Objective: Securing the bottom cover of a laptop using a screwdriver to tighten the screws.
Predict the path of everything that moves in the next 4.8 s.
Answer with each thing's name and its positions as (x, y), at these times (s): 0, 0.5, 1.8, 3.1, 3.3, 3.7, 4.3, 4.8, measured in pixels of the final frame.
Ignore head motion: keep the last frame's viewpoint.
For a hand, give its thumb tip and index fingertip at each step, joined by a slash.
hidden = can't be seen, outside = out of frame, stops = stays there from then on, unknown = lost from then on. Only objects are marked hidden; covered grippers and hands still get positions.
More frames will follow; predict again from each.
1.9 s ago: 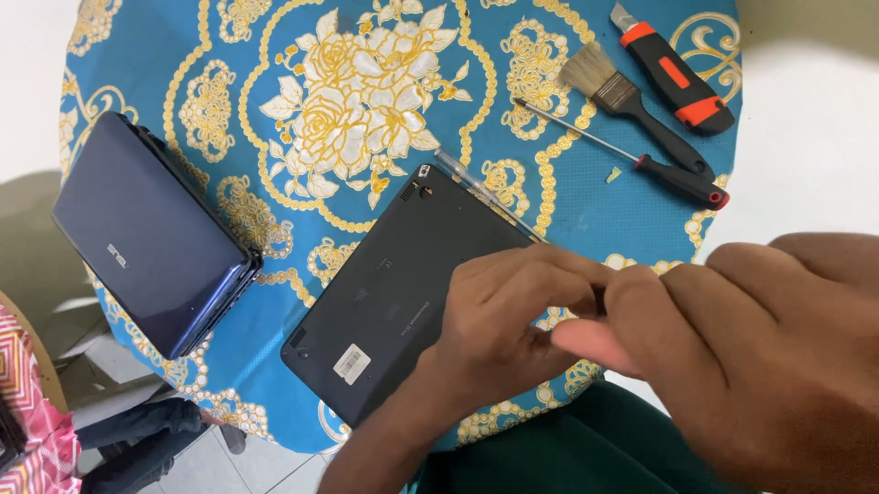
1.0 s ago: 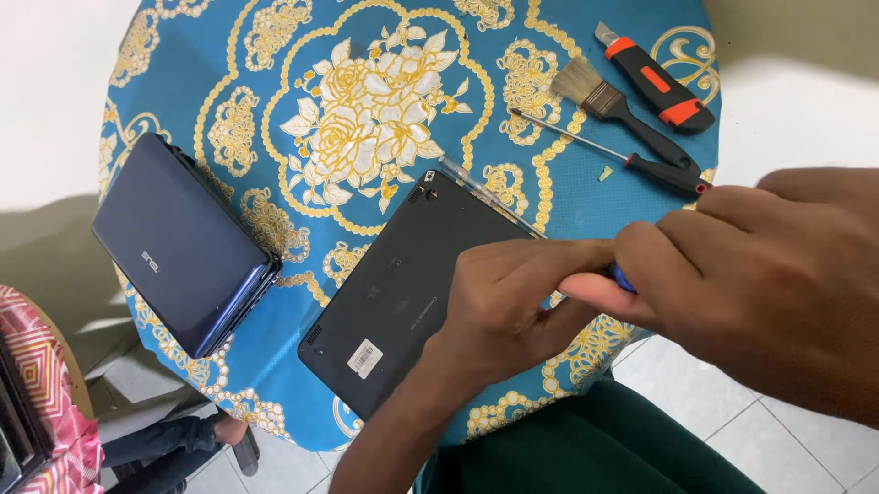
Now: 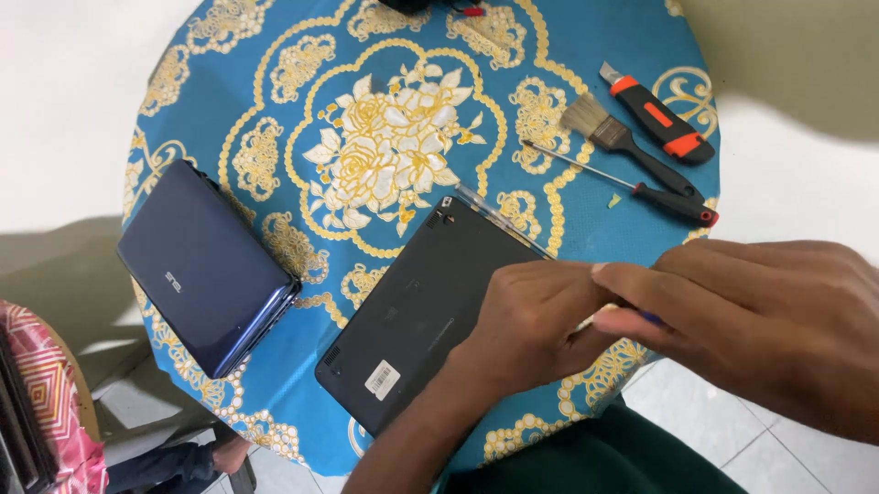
long screwdriver with black handle and blue cap: (621, 307) (728, 317) (582, 340) (544, 335) (519, 355) (589, 319) (555, 369) (453, 486)
left hand: (628, 317)/(619, 302) (466, 96)/(459, 82) (381, 373)/(369, 364) (334, 396)/(333, 386) (315, 406)/(322, 394) (274, 469)/(278, 413) outside/(366, 469) outside/(377, 463)
right hand: (615, 347)/(613, 288) (788, 347)/(761, 330) (683, 316)/(655, 307) (630, 299)/(607, 300) (620, 335)/(597, 307) (646, 290)/(615, 288) (594, 339)/(576, 331) outside/(453, 476)

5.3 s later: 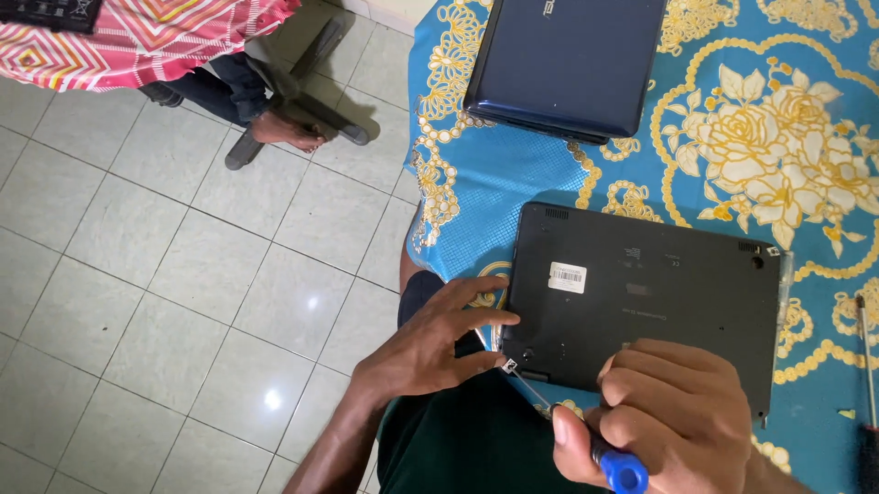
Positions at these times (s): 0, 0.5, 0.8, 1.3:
long screwdriver with black handle and blue cap: (566, 423) (590, 470) (610, 484) (576, 476)
left hand: (503, 358)/(522, 321) outside/(601, 448) (604, 491)/(622, 449) outside/(578, 457)
right hand: (556, 411)/(626, 448) (602, 438)/(633, 465) outside/(644, 446) outside/(588, 473)

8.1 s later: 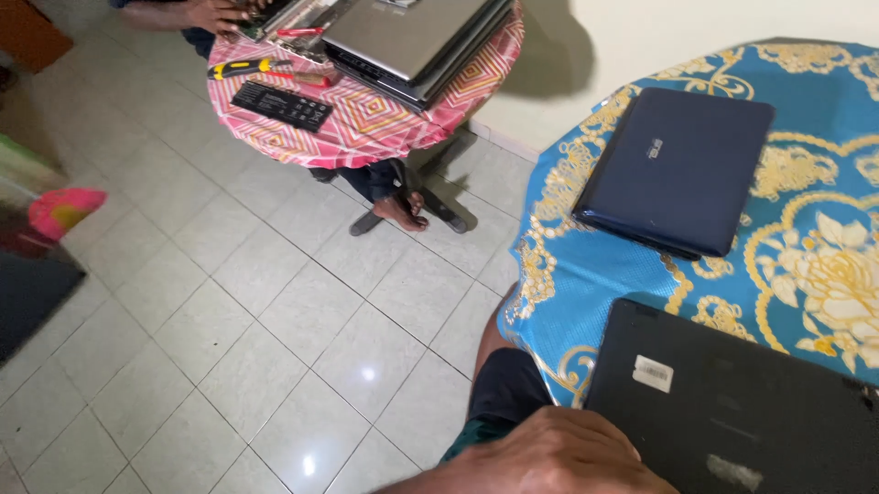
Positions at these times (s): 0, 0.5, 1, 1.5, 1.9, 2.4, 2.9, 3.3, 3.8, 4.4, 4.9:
long screwdriver with black handle and blue cap: hidden (735, 488) outside outside (878, 407) (833, 398) (752, 387) (773, 398) (765, 412) (756, 428) (816, 421)
left hand: outside/(668, 481) (577, 428)/(568, 416) (589, 435)/(576, 419) (585, 409)/(573, 403) (630, 333)/(631, 299) (629, 331)/(630, 300) (721, 390)/(743, 361) (771, 401)/(781, 391) (820, 380)/(788, 367) (800, 421)/(846, 397) (819, 413)/(816, 403)

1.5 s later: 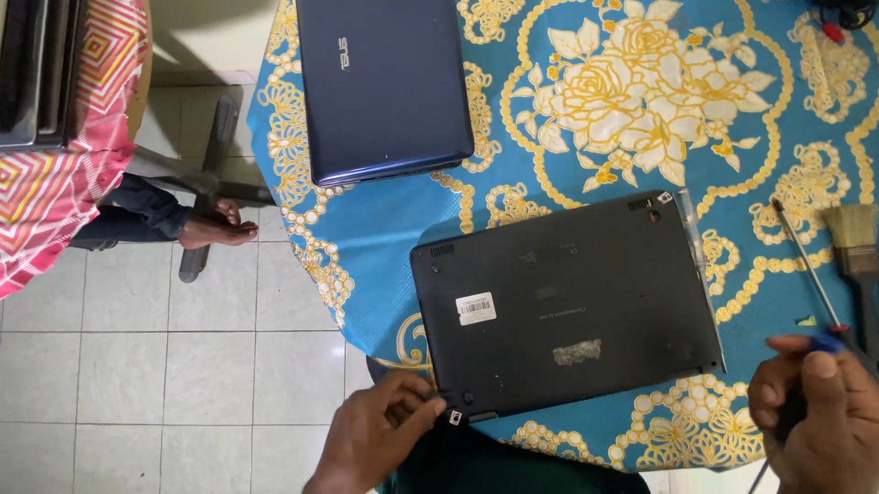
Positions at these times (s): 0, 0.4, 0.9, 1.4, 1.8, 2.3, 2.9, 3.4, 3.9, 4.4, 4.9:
long screwdriver with black handle and blue cap: (791, 412) (620, 343) (593, 327) (508, 392) (520, 416) (526, 421) (532, 427) (562, 428) (504, 429) (499, 427) (494, 424)
left hand: (438, 401)/(429, 395) (435, 303)/(417, 266) (434, 299)/(420, 265) (497, 385)/(501, 341) (531, 395)/(541, 364) (505, 472)/(499, 410) (536, 467)/(573, 391) (533, 486)/(546, 425) (535, 492)/(535, 425) (548, 479)/(569, 412) (546, 469)/(524, 415)
right hand: (826, 355)/(785, 339) (734, 356)/(685, 324) (660, 313)/(651, 306) (451, 403)/(523, 397) outside/(478, 419) (487, 468)/(524, 417) (563, 415)/(560, 377) (548, 409)/(535, 380) (511, 404)/(618, 433) (551, 426)/(572, 388) (529, 439)/(585, 406)

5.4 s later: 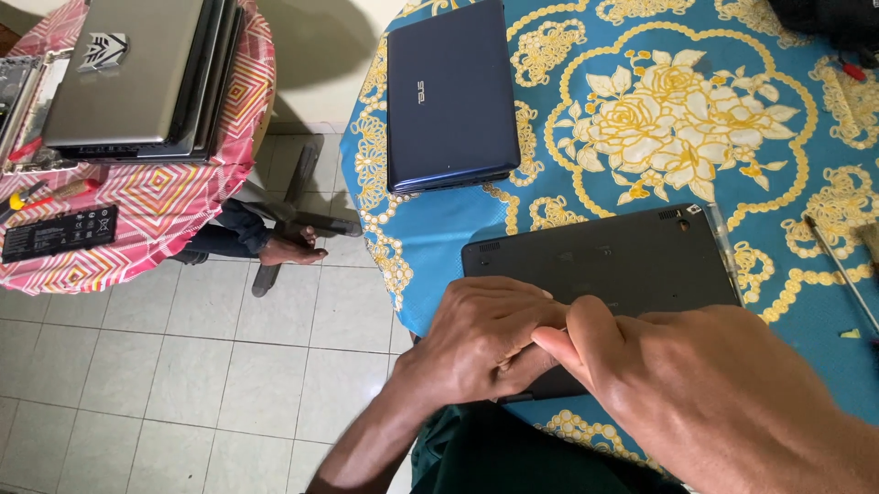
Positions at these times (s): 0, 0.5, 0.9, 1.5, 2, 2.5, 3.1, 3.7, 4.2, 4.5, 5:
long screwdriver with black handle and blue cap: (559, 321) (598, 311) (561, 241) (525, 218) (638, 186) (862, 187) (877, 177) (857, 173) (850, 182) (849, 167) (808, 160)
left hand: (572, 352)/(573, 323) (543, 339)/(548, 261) (477, 280)/(472, 248) (479, 277)/(464, 245) (477, 277)/(467, 244) (650, 264)/(656, 214) (662, 263)/(663, 220) stops
right hand: (549, 363)/(620, 360) (591, 335)/(644, 330) (582, 250)/(601, 233) (541, 228)/(566, 214) (642, 205)/(665, 191) outside outside outside outside (877, 154)/outside (800, 142)/outside

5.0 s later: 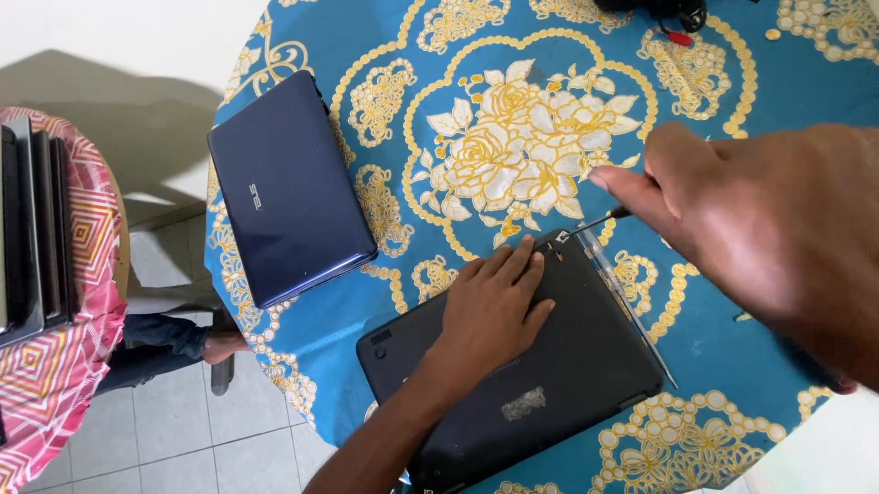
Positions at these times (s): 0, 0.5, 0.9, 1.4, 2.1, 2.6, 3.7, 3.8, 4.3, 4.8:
long screwdriver with black handle and blue cap: (618, 213) hidden hidden hidden (617, 193) (607, 208) (617, 199) (631, 193) (642, 185) (639, 186)
left hand: (550, 302)/(539, 255) (615, 190)/(629, 191) (648, 194)/(641, 233) (617, 204)/(636, 194) (620, 209)/(607, 191) (648, 242)/(624, 188) (664, 207)/(623, 201) (661, 200)/(647, 184) (688, 196)/(664, 176) (647, 206)/(667, 181)
right hand: (606, 194)/(700, 193) (616, 153)/(701, 183) (617, 212)/(633, 177) (764, 84)/(679, 125) (649, 171)/(604, 136) (617, 217)/(719, 175) (599, 186)/(755, 194) (632, 181)/(713, 162) (651, 189)/(791, 141) (684, 171)/(695, 145)

